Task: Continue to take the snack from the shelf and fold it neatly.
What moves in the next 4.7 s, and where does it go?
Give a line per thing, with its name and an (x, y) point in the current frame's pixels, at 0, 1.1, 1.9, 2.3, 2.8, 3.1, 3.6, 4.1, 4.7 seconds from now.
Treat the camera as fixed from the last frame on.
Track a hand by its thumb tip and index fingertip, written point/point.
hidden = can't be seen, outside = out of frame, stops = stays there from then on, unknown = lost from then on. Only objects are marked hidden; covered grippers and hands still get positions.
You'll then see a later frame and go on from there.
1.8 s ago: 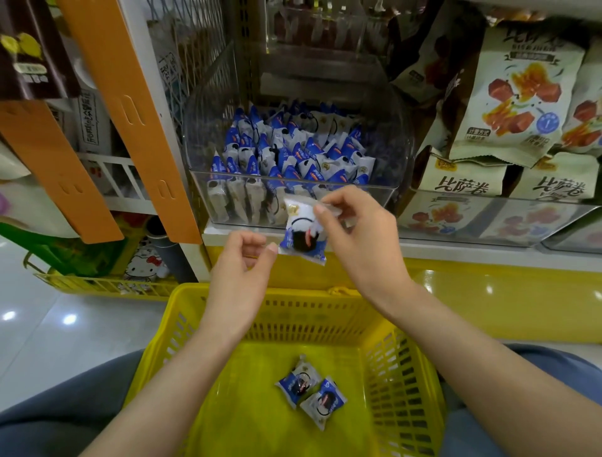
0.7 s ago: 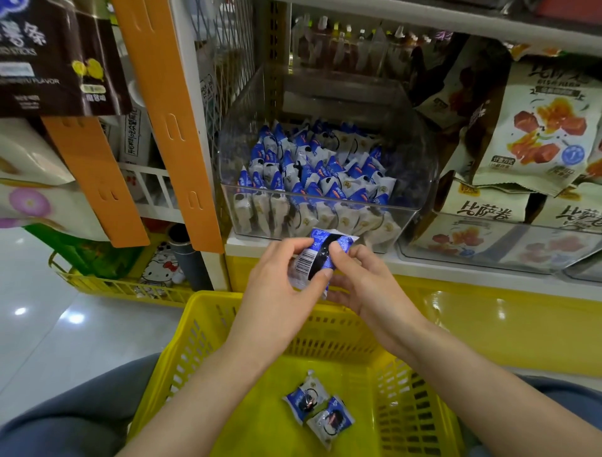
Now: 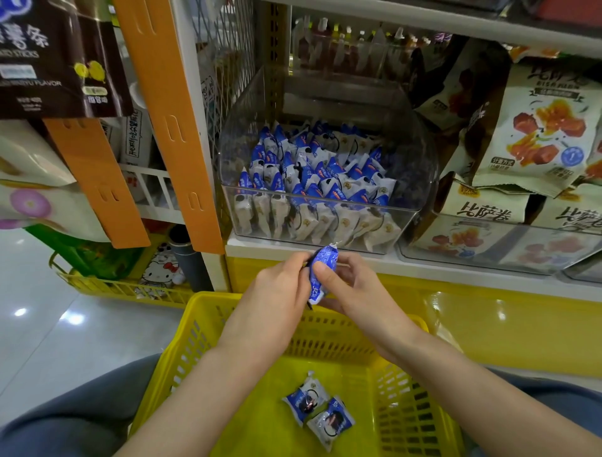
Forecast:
blue and white snack packet: (322, 272) (323, 267) (318, 259) (349, 145) (340, 136) hidden hidden hidden hidden
left hand: (312, 264)/(319, 250) (329, 258)/(332, 255) (304, 225)/(314, 234) (296, 181)/(291, 180) (287, 189)/(279, 201) (287, 187)/(282, 199) (288, 185)/(285, 198) (290, 186)/(289, 197) (291, 186)/(290, 197)
right hand: (312, 263)/(314, 251) (306, 273)/(323, 237) (316, 254)/(304, 253) (350, 143)/(350, 131) (335, 135)/(343, 118) (349, 141)/(351, 122) (330, 151)/(335, 155) (354, 146)/(370, 152) (350, 152)/(363, 152)

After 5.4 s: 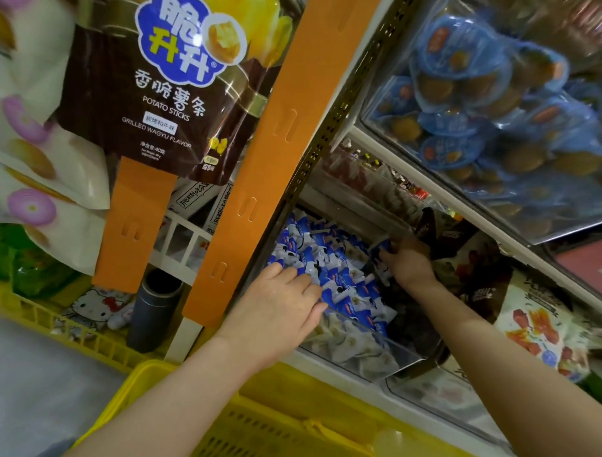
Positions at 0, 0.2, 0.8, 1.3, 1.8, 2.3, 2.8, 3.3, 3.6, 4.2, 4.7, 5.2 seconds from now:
blue and white snack packet: (383, 259) (378, 240) (344, 387) (306, 432) (314, 402) (303, 403) (295, 426) (309, 427) (311, 392) (319, 383) (314, 393) (298, 421)
left hand: (330, 300)/(315, 308) (332, 292)/(330, 283) (345, 392)/(351, 371) (307, 383)/(302, 400) (321, 411)/(308, 395) (302, 385)/(302, 387) (305, 386)/(307, 400) (301, 379)/(299, 386) (287, 359)/(308, 392) (311, 381)/(311, 360) (305, 389)/(311, 369) (298, 374)/(291, 391)
right hand: (383, 250)/(386, 248) (384, 231)/(389, 223) (350, 351)/(344, 358) (310, 390)/(315, 405) (335, 377)/(335, 389) (297, 423)/(300, 385) (295, 408)/(297, 388) (321, 396)/(320, 395) (314, 406)/(313, 401) (325, 385)/(307, 374) (306, 397)/(313, 372) (288, 421)/(294, 382)

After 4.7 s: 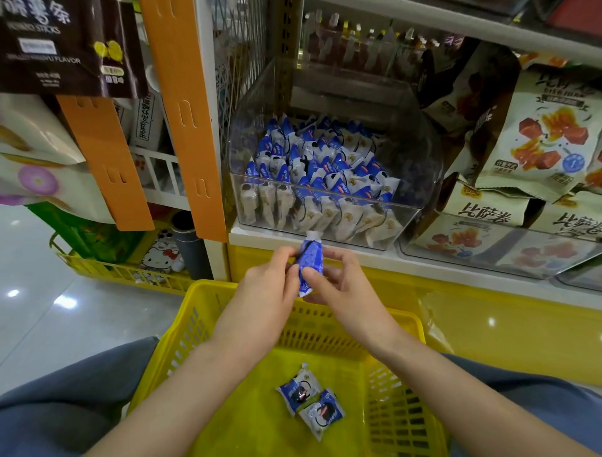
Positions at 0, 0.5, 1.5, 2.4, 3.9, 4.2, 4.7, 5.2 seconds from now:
blue and white snack packet: (309, 264) (297, 286) (300, 251) (357, 112) hidden hidden hidden hidden
left hand: (298, 261)/(303, 246) (288, 251)/(285, 265) (279, 231)/(293, 234) (297, 163)/(299, 150) (292, 181)/(288, 192) (287, 175)/(289, 190) (286, 179)/(281, 190) (285, 179)/(284, 191)
right hand: (302, 268)/(310, 249) (289, 288)/(287, 258) (303, 269)/(300, 253) (364, 113)/(370, 103) (359, 148)/(361, 155) (331, 107)/(326, 110) (291, 119)/(289, 125) (292, 126)/(294, 126)

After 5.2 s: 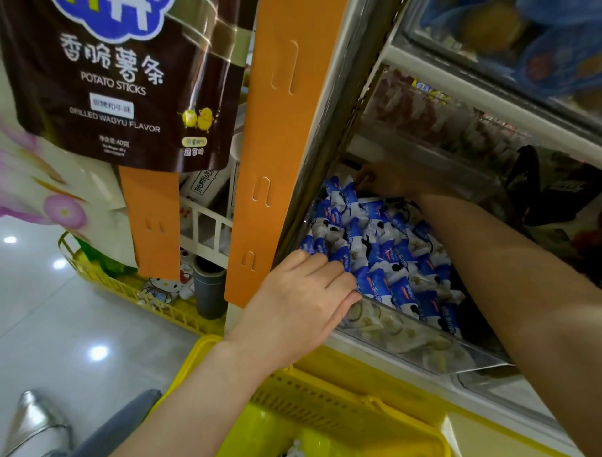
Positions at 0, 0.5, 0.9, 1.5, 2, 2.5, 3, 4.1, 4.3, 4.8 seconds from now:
blue and white snack packet: hidden (364, 182) (415, 187) (365, 367) (364, 390) (348, 408) (362, 412) (379, 440) (381, 439) (389, 422)
left hand: (356, 286)/(345, 290) (357, 286)/(345, 292) (357, 281)/(370, 263) (352, 354)/(341, 338) (314, 335)/(319, 352) (335, 365)/(328, 394) (364, 408)/(371, 393) (364, 421)/(393, 393) (366, 410)/(382, 389) (369, 425)/(383, 397)
right hand: (353, 186)/(352, 184) (366, 177)/(369, 178) (428, 186)/(433, 159) (401, 338)/(376, 350) (401, 364)/(388, 383) (344, 436)/(343, 413) (351, 418)/(350, 369) (383, 401)/(358, 398) (388, 407)/(360, 392) (409, 433)/(391, 367)

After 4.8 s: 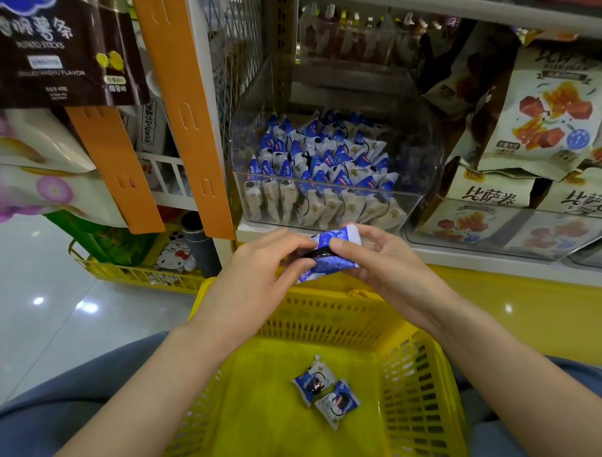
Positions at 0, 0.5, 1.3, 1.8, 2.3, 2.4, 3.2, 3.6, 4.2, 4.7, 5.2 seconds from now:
blue and white snack packet: (327, 253) (317, 252) (319, 246) (317, 243) (298, 223) (304, 220) (312, 84) (291, 113) hidden hidden hidden
left hand: (312, 259)/(321, 240) (304, 249)/(316, 235) (305, 254)/(309, 228) (307, 237)/(314, 229) (278, 211)/(290, 211) (293, 206)/(298, 213) (285, 168)/(286, 186) stops
right hand: (330, 243)/(329, 225) (309, 258)/(316, 231) (312, 249)/(317, 234) (293, 272)/(319, 219) (311, 255)/(308, 233) (312, 238)/(310, 212) (305, 78)/(320, 74) (285, 111)/(298, 122) (295, 132)/(302, 128) (300, 115)/(314, 122) (320, 60)/(329, 63)

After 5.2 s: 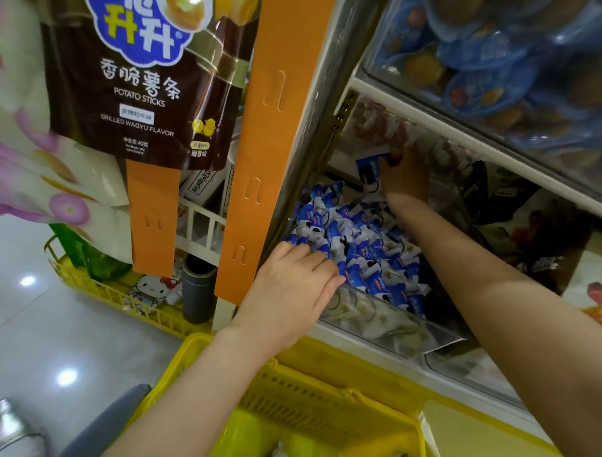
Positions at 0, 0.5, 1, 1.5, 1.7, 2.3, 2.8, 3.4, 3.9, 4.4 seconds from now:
blue and white snack packet: (374, 176) (358, 326) (331, 430) (351, 390) (336, 373) (323, 423) (338, 412) (325, 384) (321, 383) (322, 379)
left hand: (341, 270)/(331, 281) (332, 299)/(336, 295) (329, 373)/(334, 389) (365, 409)/(356, 387) (324, 360)/(325, 355) (330, 368)/(325, 385) (328, 368)/(324, 370) (333, 369)/(339, 345) (325, 367)/(333, 358) (333, 370)/(328, 350)
right hand: (383, 155)/(388, 158) (373, 288)/(375, 296) (331, 392)/(332, 385) (377, 361)/(372, 366) (357, 385)/(350, 368) (329, 391)/(336, 384) (354, 378)/(353, 382) (333, 383)/(335, 358) (333, 384)/(329, 364) (340, 370)/(333, 371)

